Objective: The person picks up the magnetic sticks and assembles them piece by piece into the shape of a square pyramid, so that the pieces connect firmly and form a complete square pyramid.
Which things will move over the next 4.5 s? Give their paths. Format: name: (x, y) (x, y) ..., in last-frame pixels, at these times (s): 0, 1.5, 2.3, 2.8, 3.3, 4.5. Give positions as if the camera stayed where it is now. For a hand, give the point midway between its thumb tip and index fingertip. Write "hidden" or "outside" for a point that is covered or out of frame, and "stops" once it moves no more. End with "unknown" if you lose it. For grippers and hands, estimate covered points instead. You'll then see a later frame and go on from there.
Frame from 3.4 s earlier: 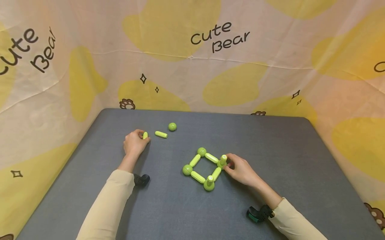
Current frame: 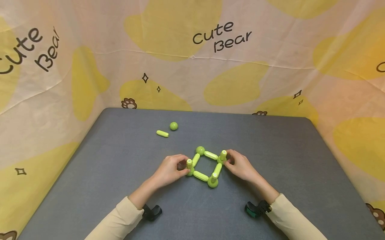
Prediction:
green magnetic stick: (189, 165) (201, 177) (207, 178) (211, 178) stops
left hand: (188, 168) (188, 156) (189, 162) (184, 162) (167, 136) (164, 133)
right hand: (221, 159) (224, 167) (222, 165) (222, 162) stops

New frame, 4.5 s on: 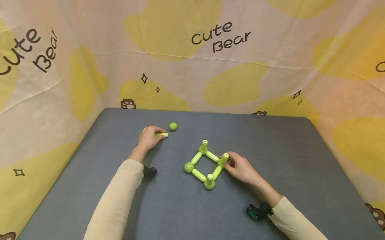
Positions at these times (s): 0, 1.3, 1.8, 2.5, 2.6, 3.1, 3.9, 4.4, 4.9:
green magnetic stick: (210, 179) (210, 179) (210, 179) (210, 179) (210, 179) (208, 180) (191, 178) (189, 175) (189, 175)
green magnetic stick: (162, 135) (188, 152) (190, 161) (190, 161) (190, 160) (191, 161) (194, 156) stops
left hand: (163, 134) (187, 154) (189, 161) (189, 162) (189, 162) (191, 162) (194, 156) (197, 157) (197, 157)
right hand: (221, 162) (220, 163) (220, 163) (221, 161) (221, 161) (220, 162) (212, 176) stops

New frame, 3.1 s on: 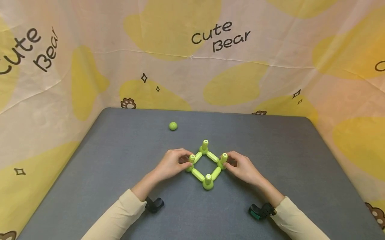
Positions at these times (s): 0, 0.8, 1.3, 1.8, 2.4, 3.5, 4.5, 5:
green magnetic stick: (208, 179) (191, 177) (189, 174) (189, 174) (189, 174) (189, 173) (197, 167) (198, 167)
green magnetic stick: (191, 160) (194, 155) (196, 155) (197, 155) stops
left hand: (191, 161) (194, 155) (197, 156) (198, 156) (199, 156) (188, 176) (196, 170) (198, 171)
right hand: (220, 162) (213, 175) (211, 176) (210, 175) (210, 175) (214, 152) (208, 156) (208, 157)

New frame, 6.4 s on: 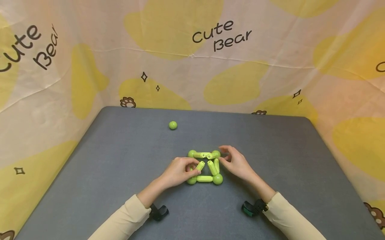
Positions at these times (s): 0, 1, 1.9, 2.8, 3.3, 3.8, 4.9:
green magnetic ball: (173, 125) (173, 125) (173, 125) (179, 127) (190, 134) (201, 148) (207, 158)
left hand: (199, 170) (179, 145) (171, 123) (178, 125) (189, 134) (201, 149) (206, 158)

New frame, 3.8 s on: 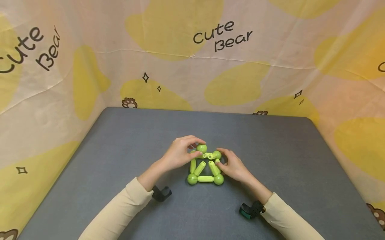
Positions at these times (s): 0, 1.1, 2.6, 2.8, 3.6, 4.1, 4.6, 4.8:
green magnetic ball: (202, 149) (208, 159) stops
left hand: (201, 150) (206, 159) (200, 166) (199, 166) (202, 161) stops

